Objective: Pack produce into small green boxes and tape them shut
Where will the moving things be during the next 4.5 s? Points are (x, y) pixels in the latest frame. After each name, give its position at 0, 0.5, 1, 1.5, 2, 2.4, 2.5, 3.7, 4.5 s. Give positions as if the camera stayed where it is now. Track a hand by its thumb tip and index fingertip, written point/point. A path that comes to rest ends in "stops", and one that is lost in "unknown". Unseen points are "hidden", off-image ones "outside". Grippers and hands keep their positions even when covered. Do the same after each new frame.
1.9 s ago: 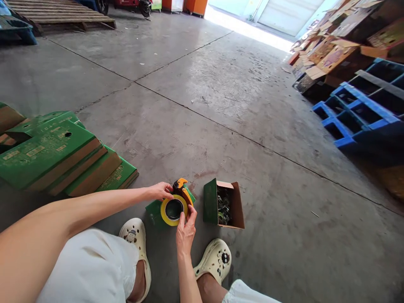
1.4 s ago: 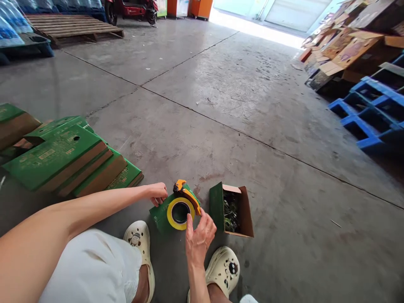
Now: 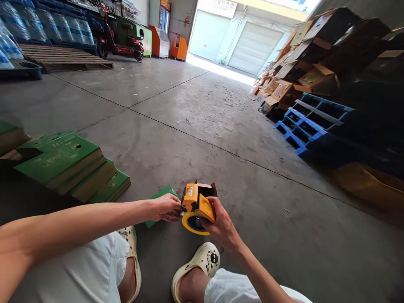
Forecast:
yellow-orange tape dispenser: (198, 210) (197, 215) (203, 222) (189, 225) (174, 218) (173, 215) (173, 215) (175, 224) (181, 230)
small green cardboard box: (161, 202) (161, 202) (161, 202) (161, 202) (161, 202) (161, 202) (161, 202) (159, 194) (163, 192)
left hand: (191, 209)/(185, 208) (184, 207)/(187, 205) (176, 185)/(172, 183) (159, 178)/(156, 177) (153, 184)/(152, 183) (151, 187)/(151, 186) (152, 188)/(152, 187) (149, 193)/(152, 190) (154, 221)/(163, 197)
right hand: (204, 220)/(204, 204) (201, 213)/(193, 204) (203, 221)/(196, 213) (189, 225)/(186, 213) (173, 217)/(172, 211) (170, 213)/(169, 210) (170, 213)/(169, 210) (173, 219)/(172, 218) (179, 229)/(177, 222)

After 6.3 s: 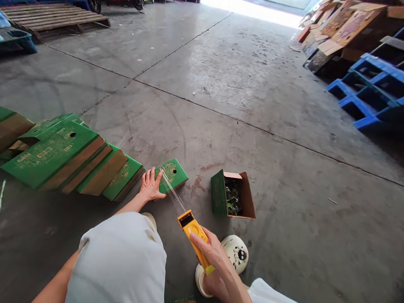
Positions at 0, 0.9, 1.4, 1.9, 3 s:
yellow-orange tape dispenser: (196, 238) (193, 249) (186, 234) (198, 226) (190, 222)
right hand: (191, 232)/(189, 227) (188, 239)/(187, 237) (181, 225)/(182, 230) (191, 218)/(189, 220) (184, 212)/(184, 213)

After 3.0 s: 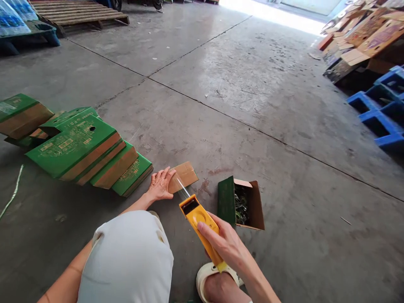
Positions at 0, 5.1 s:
yellow-orange tape dispenser: (202, 229) (240, 255)
right hand: (197, 219)/(195, 219) (248, 250)/(235, 236)

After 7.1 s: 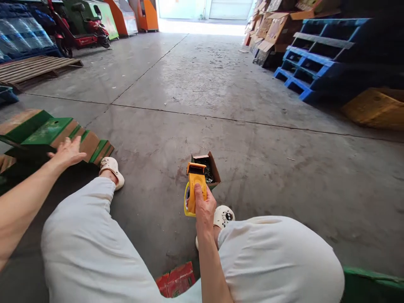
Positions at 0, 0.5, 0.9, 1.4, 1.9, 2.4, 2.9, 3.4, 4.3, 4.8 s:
yellow-orange tape dispenser: (196, 189) (230, 200) (220, 194) (218, 180) (207, 184) (206, 185) (206, 183) (204, 177) (195, 173) (192, 176)
small green cardboard box: (206, 170) (206, 173) (194, 179) (179, 188) (179, 189) (178, 189) (178, 189) (180, 189) (180, 189) (176, 188)
left hand: (93, 150)/(82, 136) (206, 182)/(196, 174) unknown
right hand: (197, 182)/(194, 182) (239, 194)/(230, 198) (226, 189)/(219, 190) (206, 180)/(214, 173) (193, 188)/(202, 181) (193, 188)/(203, 180) (198, 184)/(202, 179) (193, 182)/(197, 175) (191, 195)/(187, 179) (188, 186)/(186, 182)

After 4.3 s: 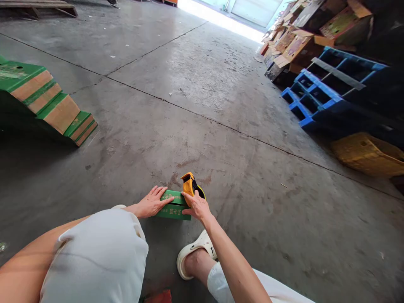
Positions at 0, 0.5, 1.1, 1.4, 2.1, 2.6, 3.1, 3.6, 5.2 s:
yellow-orange tape dispenser: (193, 187) (189, 189) (183, 187) (182, 192) (183, 186) (169, 196) (192, 211) (177, 199) (150, 189)
small green cardboard box: (174, 205) (169, 204) (166, 205) (165, 204) (167, 205) (153, 205) stops
left hand: (164, 206)/(174, 198) (153, 214)/(175, 200) (151, 213)/(171, 195) (151, 215)/(170, 195) (159, 176)/(163, 182) (155, 183)/(159, 183) (135, 172)/(136, 174) (136, 177)/(138, 171) unknown
right hand: (183, 212)/(182, 192) (182, 201)/(181, 195) (180, 200)/(177, 186) (177, 208)/(182, 186) (182, 198)/(185, 180) (175, 213)/(170, 188) (190, 211)/(186, 201) (173, 202)/(172, 192) (138, 183)/(146, 190)

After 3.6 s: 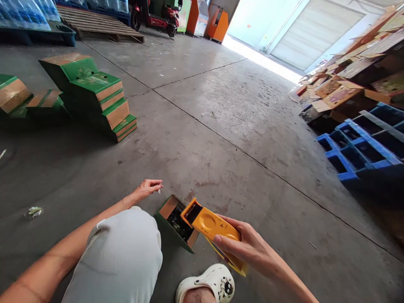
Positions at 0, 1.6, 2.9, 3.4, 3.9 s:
yellow-orange tape dispenser: (213, 231) (185, 209) (184, 206) (180, 207) (192, 197)
small green cardboard box: (177, 223) (177, 223) hidden hidden (188, 220)
right hand: (214, 234)/(204, 219) (179, 201)/(178, 208) (177, 196)/(177, 205) (171, 195)/(172, 203) (185, 186)/(183, 193)

